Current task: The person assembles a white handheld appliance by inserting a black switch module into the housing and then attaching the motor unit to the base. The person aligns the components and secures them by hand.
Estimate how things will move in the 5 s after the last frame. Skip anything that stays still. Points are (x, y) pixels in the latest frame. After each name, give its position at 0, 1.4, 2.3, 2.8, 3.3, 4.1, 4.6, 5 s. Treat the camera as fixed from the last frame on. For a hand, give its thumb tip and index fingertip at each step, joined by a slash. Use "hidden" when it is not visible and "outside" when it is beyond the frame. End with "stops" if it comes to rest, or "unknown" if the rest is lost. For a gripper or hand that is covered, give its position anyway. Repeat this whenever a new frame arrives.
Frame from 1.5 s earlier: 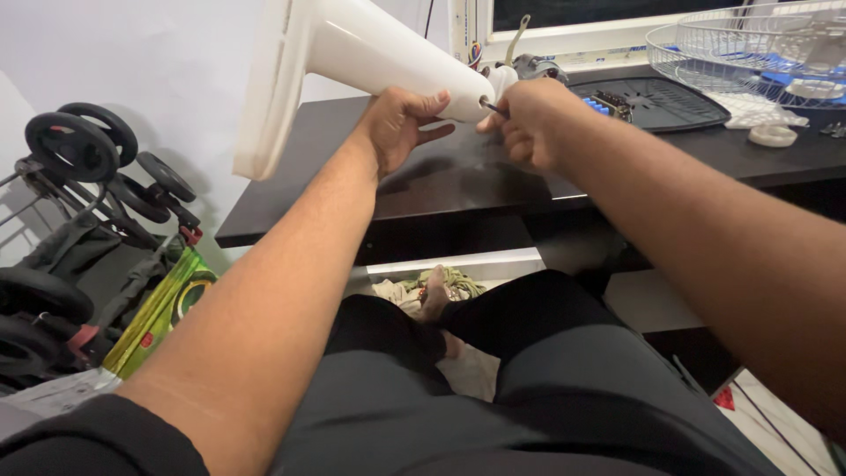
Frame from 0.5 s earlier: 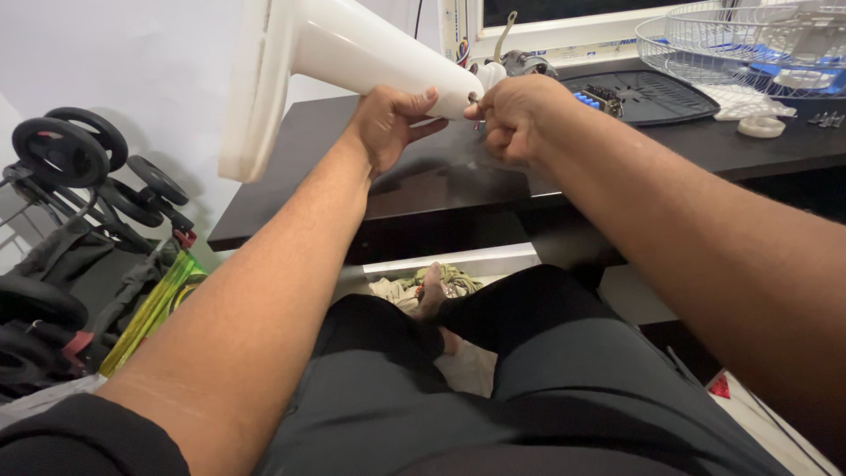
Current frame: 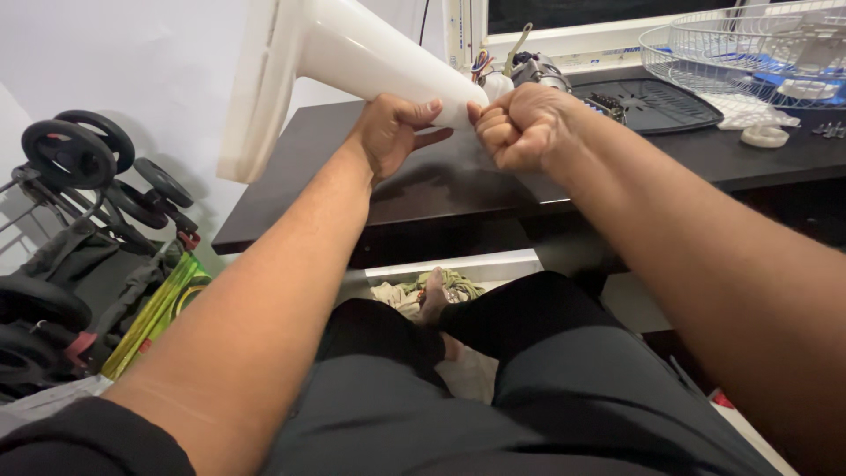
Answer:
white fan stand with base: (341, 49) (349, 58) (338, 49) (332, 53) (331, 59) stops
thin metal screwdriver bit: hidden hidden hidden hidden hidden (476, 110) (478, 108) (492, 98)
left hand: (436, 102)/(449, 91) (442, 102)/(457, 97) (430, 103)/(444, 91) (429, 102)/(443, 97) (426, 100)/(438, 98) (421, 103)/(432, 95) stops
right hand: (480, 111)/(472, 107) (476, 132)/(492, 127) (477, 126)/(487, 128) (487, 108)/(477, 135) (526, 82)/(501, 84) (494, 107)/(496, 112) (486, 107)/(493, 111) (507, 101)/(515, 109)

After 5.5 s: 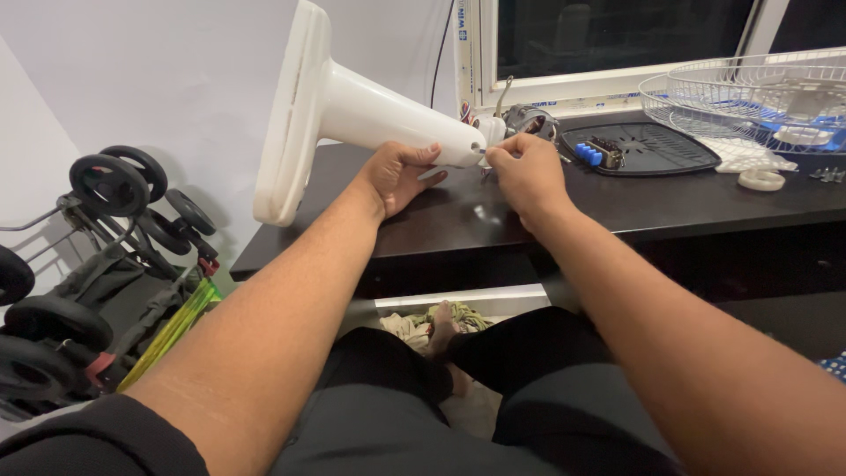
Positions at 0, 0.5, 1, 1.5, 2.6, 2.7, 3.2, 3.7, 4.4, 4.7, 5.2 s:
metal fan motor with wires: (529, 124) (530, 123) (530, 124) (531, 122) (509, 114) (505, 115) (508, 117) hidden hidden hidden hidden
left hand: (436, 147)/(444, 137) (436, 148)/(445, 138) (438, 151)/(445, 136) (439, 143)/(456, 139) (434, 129)/(451, 131) (434, 128)/(450, 131) (432, 125)/(447, 131) (431, 126)/(448, 130) (432, 129)/(450, 133) (429, 127)/(449, 135) (427, 123)/(448, 133)
right hand: (491, 152)/(493, 159) (490, 150)/(491, 156) (489, 154)/(493, 156) (494, 171)/(492, 170) (490, 158)/(478, 170) (491, 157)/(479, 170) (496, 144)/(483, 167) (493, 148)/(487, 168) (490, 157)/(494, 159) (489, 150)/(495, 157) (495, 149)/(507, 152)

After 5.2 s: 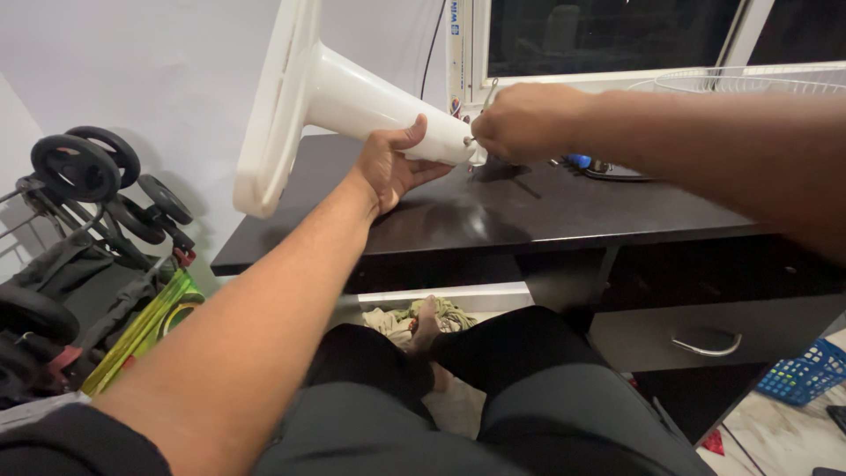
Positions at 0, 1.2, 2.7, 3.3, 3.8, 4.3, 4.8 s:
white fan stand with base: (342, 93) (327, 104) (334, 93) (336, 93) (332, 94) (336, 89) (324, 93)
metal fan motor with wires: hidden (510, 139) (521, 134) (519, 134) (517, 132) (529, 131) (522, 130)
white plastic wing knob: hidden (440, 148) (444, 139) (454, 134) (463, 130) (463, 132) (454, 125)
left hand: (421, 113)/(441, 125) (407, 102)/(403, 113) (425, 111)/(425, 94) (428, 102)/(422, 95) (424, 105)/(418, 97) (429, 104)/(422, 93) (420, 100)/(412, 93)
right hand: (489, 143)/(501, 147) (524, 171)/(553, 160) (454, 124)/(448, 146) (453, 115)/(440, 148) (473, 108)/(452, 130) (457, 134)/(471, 135) (460, 114)/(466, 139)

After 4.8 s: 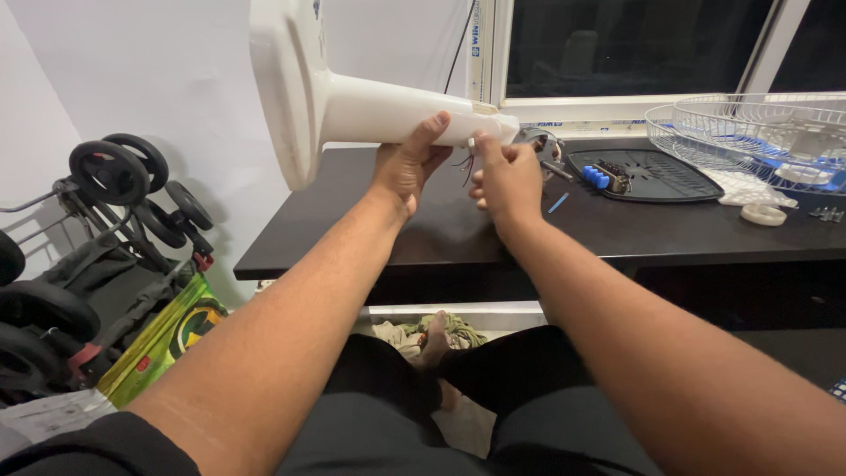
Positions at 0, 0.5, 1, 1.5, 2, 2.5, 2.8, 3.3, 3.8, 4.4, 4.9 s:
white fan stand with base: (349, 108) (353, 108) (353, 106) (355, 107) (334, 119) (315, 128) (298, 134) (294, 137) (309, 122) (309, 117) (311, 108)
metal fan motor with wires: (538, 149) (535, 154) (542, 151) (542, 151) (521, 147) (508, 141) (496, 143) (503, 155) (508, 149) (513, 142) (523, 146)
white plastic wing knob: (472, 143) (475, 145) (477, 148) (481, 151) (461, 136) (441, 135) (414, 139) (414, 144) (422, 138) (430, 134) (431, 136)
left hand: (441, 118)/(432, 111) (443, 119)/(432, 110) (445, 120)/(434, 111) (447, 122)/(436, 113) (422, 114)/(414, 115) (393, 110)/(397, 119) (362, 105)/(381, 117) (370, 111)/(371, 117) (382, 106)/(377, 114) (397, 112)/(384, 109) (403, 111)/(388, 106)
right hand: (478, 132)/(483, 156) (457, 160)/(472, 171) (513, 122)/(485, 164) (516, 130)/(489, 167) (534, 147)/(540, 163) (535, 128)/(534, 122) (515, 115)/(509, 123) (489, 70)/(489, 95) (481, 109)/(496, 109) (444, 129)/(421, 168) (441, 132)/(429, 161)

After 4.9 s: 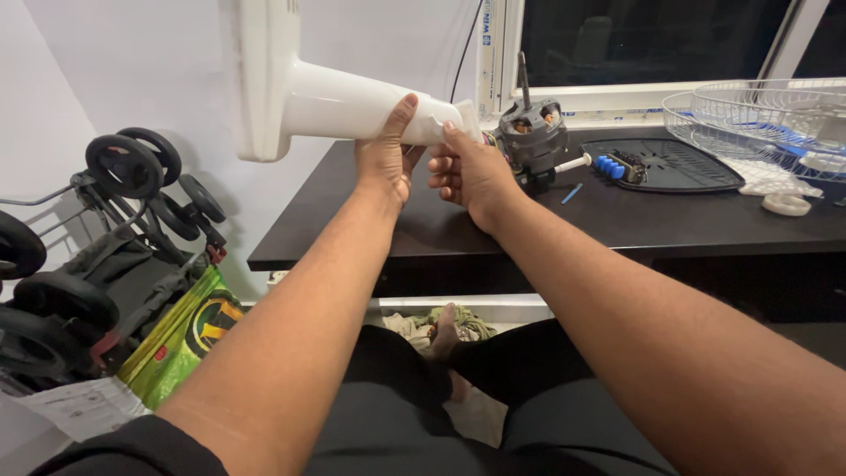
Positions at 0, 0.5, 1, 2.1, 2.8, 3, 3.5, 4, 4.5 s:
left hand: (411, 102)/(395, 97) (421, 106)/(418, 96) (427, 105)/(417, 102) stops
right hand: (449, 123)/(437, 153) (457, 118)/(455, 147) (450, 120)/(458, 146) (451, 131)/(461, 126) (456, 135)/(463, 127) (469, 125)/(473, 140) (458, 132)/(465, 119) (448, 128)/(461, 125) (452, 127)/(464, 133)

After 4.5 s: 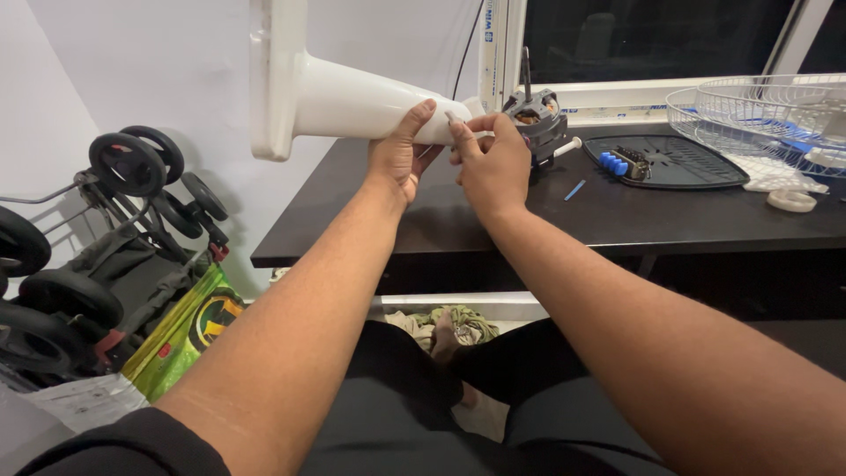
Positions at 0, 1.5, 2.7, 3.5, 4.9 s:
white fan stand with base: (330, 95) (332, 95) (331, 96) (332, 96) (318, 112)
metal fan motor with wires: (535, 123) (538, 126) (538, 125) (539, 127) (519, 134)
white plastic wing knob: (453, 119) (456, 123) (452, 128) (457, 123) (830, 225)
left hand: (430, 106)/(421, 103) (432, 107)/(421, 102) (431, 109)/(422, 103) (433, 107)/(424, 104) (410, 108)/(401, 111)
right hand: (454, 124)/(466, 131) (455, 133)/(452, 117) (458, 123)/(468, 137) (456, 133)/(467, 126) (790, 223)/(773, 224)

